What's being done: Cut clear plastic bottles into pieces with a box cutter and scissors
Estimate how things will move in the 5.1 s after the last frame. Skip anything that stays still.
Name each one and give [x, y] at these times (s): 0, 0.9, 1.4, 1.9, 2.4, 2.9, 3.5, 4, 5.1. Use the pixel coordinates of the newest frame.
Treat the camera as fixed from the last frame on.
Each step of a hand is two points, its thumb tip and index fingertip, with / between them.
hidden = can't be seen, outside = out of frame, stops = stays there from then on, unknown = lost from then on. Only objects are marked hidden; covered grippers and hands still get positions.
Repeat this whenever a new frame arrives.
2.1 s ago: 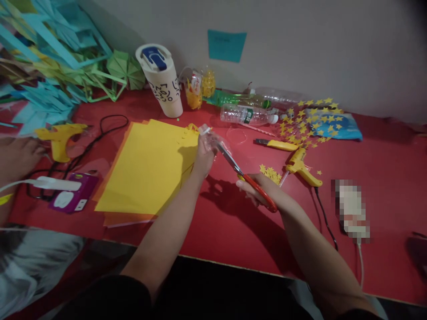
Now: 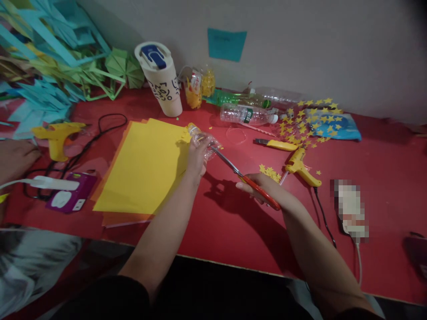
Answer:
clear plastic bottle top section: [204, 140] [204, 141] [204, 141] [204, 141] [204, 141] [203, 140] [208, 141] [206, 141] [212, 140]
left hand: [211, 134]/[204, 137] [211, 134]/[203, 135] [212, 134]/[204, 135] [211, 134]/[204, 135] [212, 134]/[204, 135] [211, 133]/[202, 135] [217, 135]/[207, 132] [215, 135]/[206, 133] [224, 146]/[214, 134]

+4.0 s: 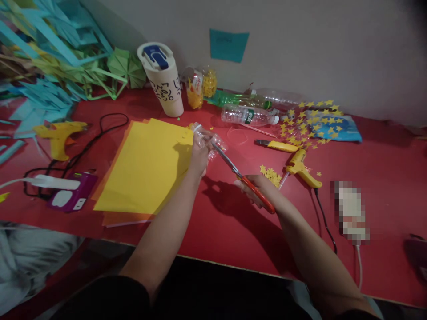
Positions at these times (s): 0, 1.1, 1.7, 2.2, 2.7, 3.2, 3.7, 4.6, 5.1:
red and yellow handled scissors: [242, 178] [245, 176] [244, 175] [245, 175] [244, 175] [250, 174] [250, 179] [248, 174] [246, 175]
clear plastic bottle top section: [207, 141] [214, 140] [214, 140] [218, 143] [211, 141] [205, 140] [205, 138] [210, 141] [208, 141]
left hand: [216, 135]/[207, 133] [225, 147]/[215, 135] [225, 147]/[215, 136] [229, 149]/[220, 140] unknown
right hand: [228, 182]/[245, 192] [231, 180]/[245, 192] [228, 178]/[244, 190] [229, 176]/[244, 189] [230, 177]/[243, 190] [234, 179]/[250, 188] [236, 187]/[255, 191] [234, 180]/[252, 188] [233, 182]/[250, 189]

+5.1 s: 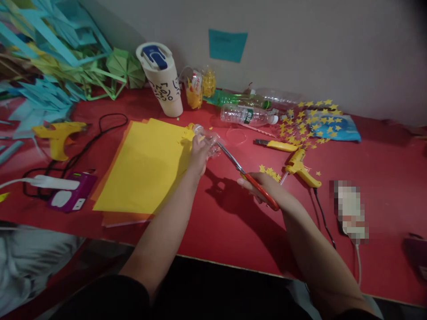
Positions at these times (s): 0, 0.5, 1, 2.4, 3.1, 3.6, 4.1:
left hand: [215, 135]/[205, 133] [205, 136]/[201, 136] [209, 135]/[202, 138] [211, 135]/[203, 136] [209, 136]/[203, 136] [208, 133]/[198, 135] [213, 138]/[202, 136]
right hand: [232, 181]/[250, 189] [227, 185]/[248, 192] [226, 185]/[245, 192] [226, 184]/[243, 192] [227, 183]/[242, 193] [234, 189]/[253, 194] [240, 181]/[259, 189]

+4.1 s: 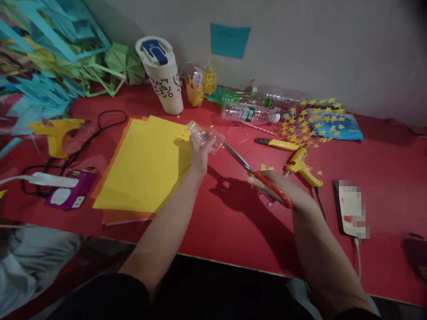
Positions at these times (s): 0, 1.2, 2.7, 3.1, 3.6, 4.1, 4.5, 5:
red and yellow handled scissors: [255, 174] [254, 173] [293, 137] [271, 146] [289, 145] [279, 151] [263, 159] [248, 165]
clear plastic bottle top section: [206, 137] [211, 138] [255, 138] [251, 142] [255, 140] [259, 142] [252, 140] [243, 141]
left hand: [214, 137]/[202, 134] [215, 134]/[208, 134] [254, 122]/[239, 96] [259, 142]/[258, 130] [252, 136]/[254, 133] [257, 147]/[264, 138] [242, 142]/[245, 142] [239, 133]/[232, 120]
right hand: [242, 180]/[260, 188] [239, 178]/[255, 187] [273, 147]/[286, 154] [264, 157]/[277, 161] [272, 155]/[284, 159] [280, 153]/[288, 164] [268, 159]/[269, 170] [260, 160]/[261, 170]

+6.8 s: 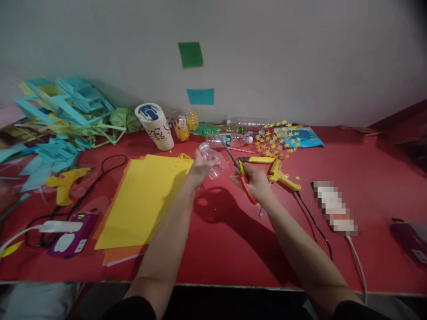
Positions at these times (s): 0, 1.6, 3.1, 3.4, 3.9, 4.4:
red and yellow handled scissors: [241, 173] [229, 182] stops
clear plastic bottle top section: [213, 160] hidden [197, 147] [200, 148] stops
right hand: [231, 177]/[241, 180] [218, 189]/[235, 197] [215, 189]/[232, 199] [220, 188]/[233, 198] [217, 188]/[234, 197] [217, 186]/[234, 196]

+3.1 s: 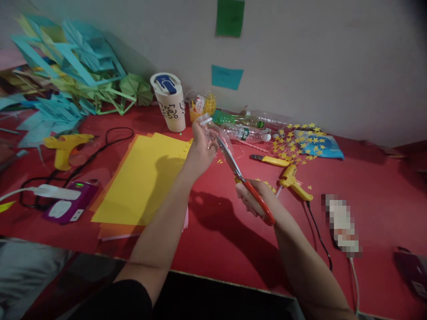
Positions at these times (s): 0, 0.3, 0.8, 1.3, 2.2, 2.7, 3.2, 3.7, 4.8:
red and yellow handled scissors: [243, 180] [246, 178] [246, 178] [247, 178] [247, 177] [246, 180] [252, 182] [249, 178] [254, 184]
clear plastic bottle top section: [214, 134] [219, 136] [218, 134] [219, 135] [220, 135] [206, 133] [203, 129] [218, 137] [196, 131]
left hand: [218, 142]/[208, 121] [228, 142]/[217, 121] [225, 143]/[214, 116] [224, 144]/[211, 115] [226, 145]/[213, 116] [217, 134]/[199, 121] [213, 129]/[198, 119] [216, 135]/[214, 119] [204, 122]/[192, 123]
right hand: [229, 184]/[243, 197] [233, 183]/[244, 196] [232, 183]/[247, 196] [233, 181]/[247, 195] [231, 182]/[248, 195] [233, 188]/[246, 198] [238, 190]/[256, 198] [235, 185]/[252, 195] [240, 192]/[261, 201]

